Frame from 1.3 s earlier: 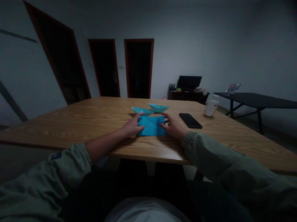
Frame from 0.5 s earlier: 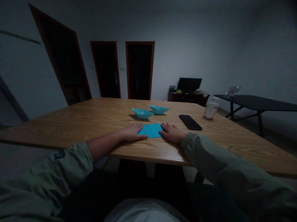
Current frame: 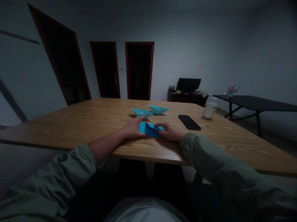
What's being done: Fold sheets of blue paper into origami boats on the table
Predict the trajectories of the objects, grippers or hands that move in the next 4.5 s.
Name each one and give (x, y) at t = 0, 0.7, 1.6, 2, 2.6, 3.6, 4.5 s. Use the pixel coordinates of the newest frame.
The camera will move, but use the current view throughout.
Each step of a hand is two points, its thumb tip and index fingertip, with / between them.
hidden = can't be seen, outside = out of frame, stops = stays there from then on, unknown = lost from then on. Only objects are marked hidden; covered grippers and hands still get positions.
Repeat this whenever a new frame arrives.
blue origami paper: (150, 130) (155, 131) (150, 115) (152, 116) (153, 119) (153, 130) (154, 132)
left hand: (148, 136)/(147, 115) (153, 139)/(155, 130) (148, 105)/(146, 104) (156, 111)/(155, 108) (154, 108)/(153, 108) (147, 127)/(147, 122) (142, 141)/(148, 132)
right hand: (157, 133)/(153, 128) (161, 127)/(158, 124) (162, 110)/(156, 113) (159, 109)/(153, 109) (154, 112)/(156, 106) (162, 124)/(160, 123) (168, 140)/(161, 132)

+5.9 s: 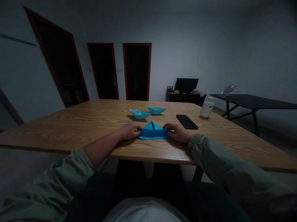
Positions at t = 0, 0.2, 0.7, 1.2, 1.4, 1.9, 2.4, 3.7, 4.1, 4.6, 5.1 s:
blue origami paper: (153, 131) (153, 131) (152, 131) (151, 132) (151, 130) (143, 141) (163, 116) (157, 126) (154, 127) (154, 125) (151, 130)
left hand: (141, 132)/(143, 133) (141, 130)/(147, 126) (148, 132)/(146, 129) (152, 140)/(150, 125) (147, 134)/(150, 120) (143, 124)/(142, 121) (127, 104)/(128, 101) (145, 127)/(147, 126) (148, 131)/(146, 126) (150, 119)/(147, 109) (146, 132)/(149, 130)
right hand: (169, 134)/(163, 129) (167, 131)/(160, 128) (159, 129)/(157, 127) (154, 142)/(151, 127) (152, 142)/(150, 127) (150, 151)/(145, 134) (164, 118)/(157, 118) (171, 126)/(169, 125) (161, 131)/(159, 128) (157, 121)/(153, 118) (161, 131)/(154, 127)

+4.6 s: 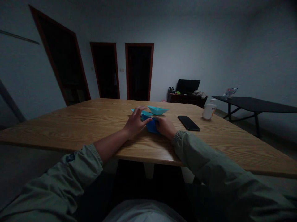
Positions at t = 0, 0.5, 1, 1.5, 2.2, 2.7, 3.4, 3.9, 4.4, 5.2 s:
blue origami paper: (153, 126) (151, 130) (151, 132) (150, 123) (149, 131) (147, 117) (148, 115) (148, 120) (149, 120) (145, 126)
left hand: (150, 119)/(146, 109) (145, 132)/(148, 130) (148, 130)/(148, 123) (147, 122)/(148, 121) (148, 126)/(145, 128) (150, 122)/(147, 124) (146, 115)/(146, 109) (144, 117)/(146, 112) (149, 123)/(149, 118) (142, 121)/(138, 121)
right hand: (156, 121)/(152, 119) (160, 132)/(154, 127) (155, 128)/(154, 123) (155, 122)/(151, 120) (149, 135)/(146, 128) (149, 122)/(147, 122) (147, 120)/(149, 107) (157, 116)/(151, 115) (151, 122)/(149, 120) (155, 124)/(153, 125)

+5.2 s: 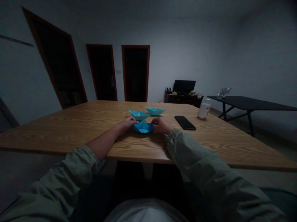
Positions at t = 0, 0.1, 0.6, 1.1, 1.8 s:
blue origami paper: (143, 127) (144, 127) (143, 124) (142, 117) (141, 120)
left hand: (140, 122)/(136, 123) (142, 123)/(137, 122) (140, 114)/(144, 118) (138, 114)/(142, 115) (131, 105)/(144, 111)
right hand: (153, 125)/(151, 126) (150, 127)/(149, 124) (148, 122)/(144, 122) (146, 123)/(145, 116) (140, 128)/(143, 112)

